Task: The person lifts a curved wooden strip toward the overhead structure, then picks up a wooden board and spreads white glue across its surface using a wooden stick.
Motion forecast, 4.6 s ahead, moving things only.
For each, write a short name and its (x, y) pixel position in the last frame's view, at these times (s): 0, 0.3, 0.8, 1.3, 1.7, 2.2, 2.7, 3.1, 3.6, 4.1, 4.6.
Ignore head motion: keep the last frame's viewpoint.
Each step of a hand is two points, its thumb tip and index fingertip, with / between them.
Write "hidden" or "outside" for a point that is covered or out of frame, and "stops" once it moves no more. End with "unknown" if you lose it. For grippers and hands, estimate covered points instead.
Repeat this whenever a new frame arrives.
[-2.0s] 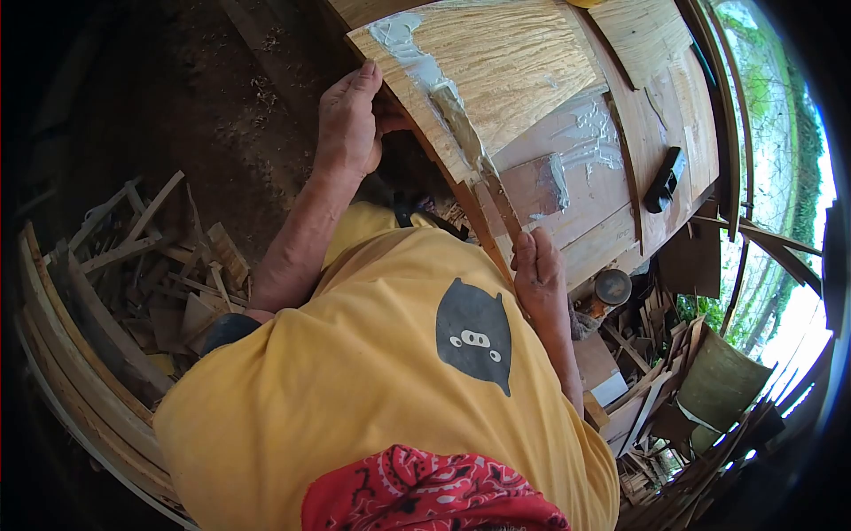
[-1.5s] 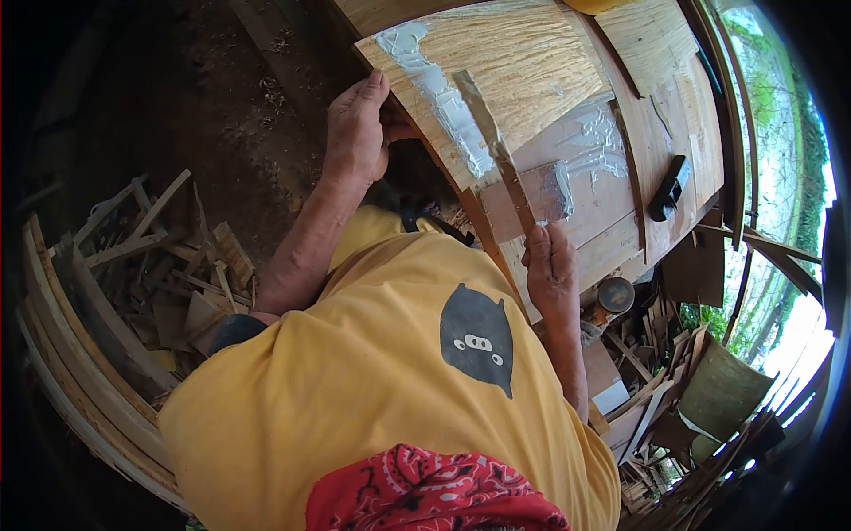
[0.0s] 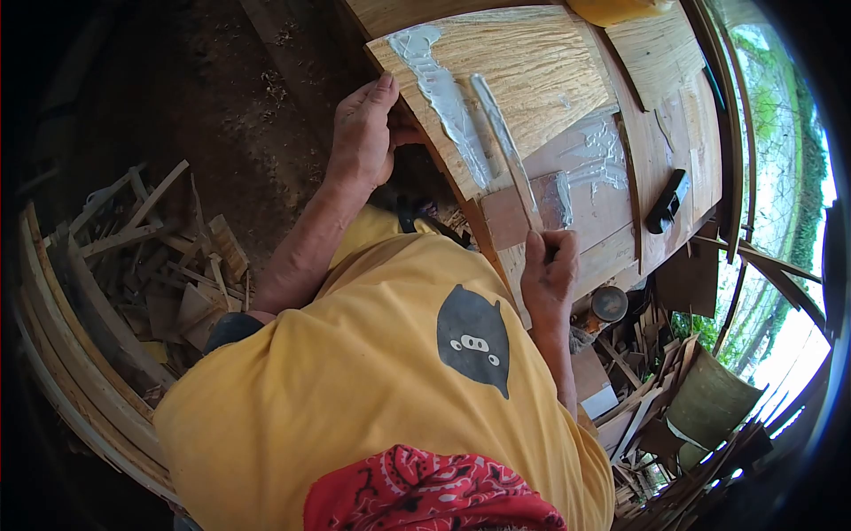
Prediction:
flat wooden glue stick: (511, 155) (487, 169) (511, 157) (468, 137) (469, 130) (461, 115) (488, 92) (512, 78) (473, 90) (484, 145) (485, 179)
right hand: (531, 236)/(540, 244) (528, 248)/(527, 265) (534, 235)/(537, 254) (518, 204)/(519, 226) (514, 205)/(521, 226) (513, 183)/(517, 206) (527, 162)/(529, 185) (543, 143)/(541, 167) (529, 150)/(529, 177) (532, 205)/(526, 229) (525, 244)/(525, 267)

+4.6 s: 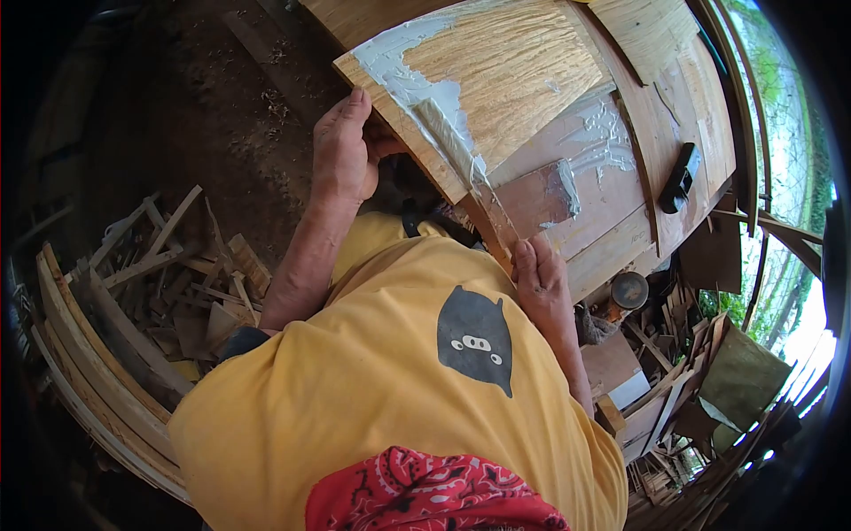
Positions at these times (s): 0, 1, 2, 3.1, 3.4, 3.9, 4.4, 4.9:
wooden board with glue: (479, 77) (479, 71) (471, 67) (475, 55) (476, 58) (483, 62) (483, 64) (480, 69)
flat wooden glue stick: (476, 179) (474, 145) (493, 62) outside outside outside (568, 77) (581, 98)
left hand: (360, 91)/(386, 86) (357, 91)/(389, 90) (345, 93)/(375, 92) (333, 81)/(355, 72) stops
right hand: (523, 242)/(526, 265) (531, 214)/(534, 237) (532, 120)/(543, 142) outside outside (708, 53)/(705, 66) (596, 124)/(594, 135) (594, 156)/(603, 159)

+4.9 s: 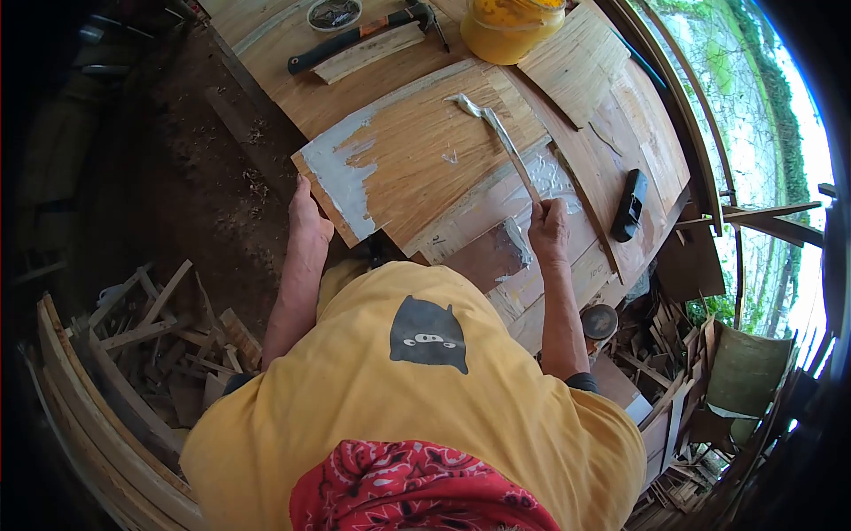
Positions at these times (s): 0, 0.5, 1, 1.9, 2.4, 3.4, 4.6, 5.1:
wooden board with glue: (423, 150) (410, 163) (408, 174) (410, 169) stops
flat wooden glue stick: (515, 158) (553, 161) (538, 167) (514, 228) (511, 265) (517, 200) (513, 256) (512, 264)
right hand: (534, 208)/(543, 209) (562, 221)/(556, 229) (543, 230)/(536, 231) (518, 291)/(515, 290) (519, 320)/(518, 322) (527, 259)/(524, 262) (514, 312)/(512, 315) (515, 320)/(513, 323)

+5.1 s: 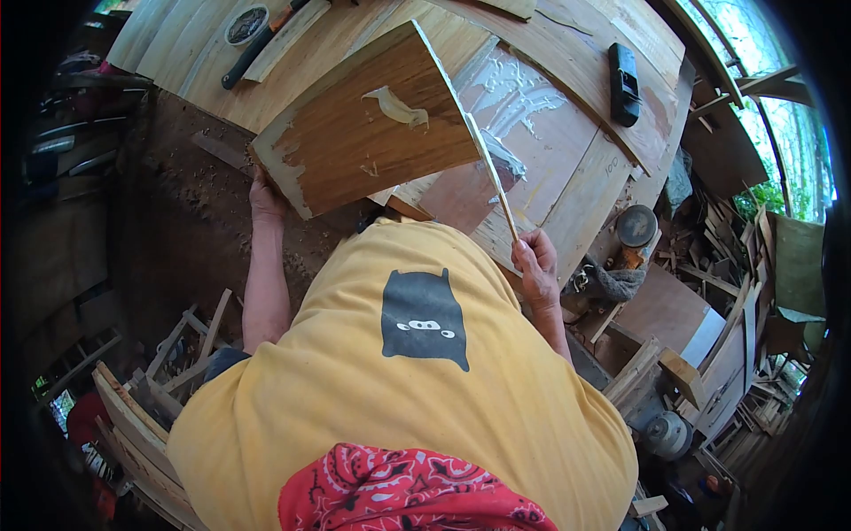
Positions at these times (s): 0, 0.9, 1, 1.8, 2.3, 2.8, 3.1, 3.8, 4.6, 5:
wooden board with glue: (368, 122) (368, 117) (370, 117) (364, 115) (346, 122) (342, 118) (328, 129) (352, 96) (346, 92) (344, 92)
flat wooden glue stick: (495, 178) (496, 104) (487, 98) (467, 5) (468, 25) (478, 46) (489, 62) (483, 31) (478, 55) (462, 75)
left hand: (258, 163)/(274, 148) (261, 167)/(276, 151) (260, 167)/(275, 151) (255, 181)/(267, 167) (233, 182)/(248, 168) (236, 189)/(252, 178) (226, 190)/(244, 175) (231, 184)/(248, 168) stops
right hand: (518, 241)/(519, 246) (529, 161)/(520, 178) (526, 151)/(518, 172) (508, 70)/(501, 92) (499, 92)/(491, 109) (506, 114)/(496, 135) (502, 133)/(490, 145) (462, 90)/(458, 94) (476, 118)/(463, 131) (461, 140)/(462, 151)

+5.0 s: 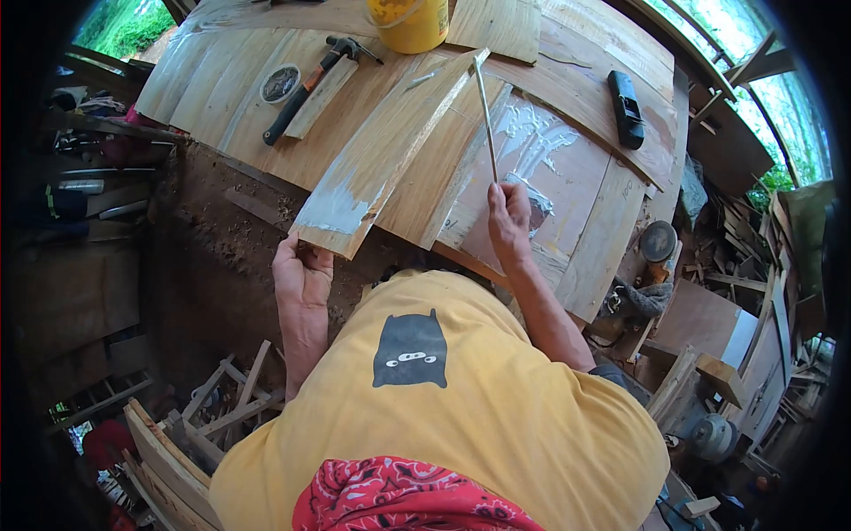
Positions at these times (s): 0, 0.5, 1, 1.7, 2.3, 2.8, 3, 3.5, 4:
flat wooden glue stick: (488, 123) (488, 115) (517, 93) (502, 98) (499, 113) (490, 120) (471, 80) (473, 145) (483, 133)
right hand: (494, 183)/(496, 192) (496, 177)/(504, 185) (518, 149)/(514, 161) (516, 144)/(510, 169) (520, 166)/(514, 187) (522, 180)/(531, 187) (506, 137)/(513, 149) (511, 202)/(512, 229) (529, 195)/(537, 210)

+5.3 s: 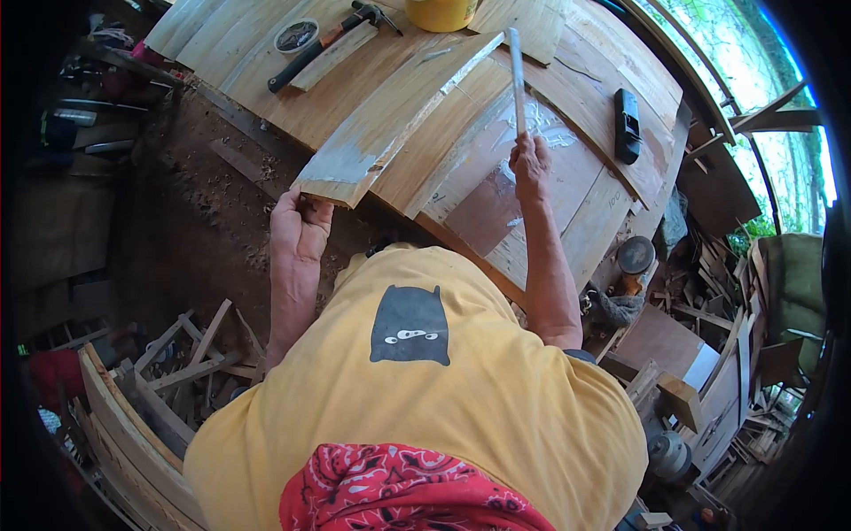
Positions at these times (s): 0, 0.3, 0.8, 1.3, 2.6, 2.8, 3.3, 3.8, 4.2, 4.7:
flat wooden glue stick: (519, 85) (498, 95) (512, 82) (513, 64) (432, 157) (421, 170) (418, 181) (424, 171) (419, 125) (415, 164)
right hand: (525, 134)/(517, 146) (511, 152)/(505, 167) (528, 130)/(524, 149) (527, 110)/(521, 126) (484, 222)/(490, 233) (481, 230)/(489, 236) (487, 227)/(495, 232) (485, 224)/(500, 220) (470, 208)/(475, 221) (472, 219)/(482, 238)

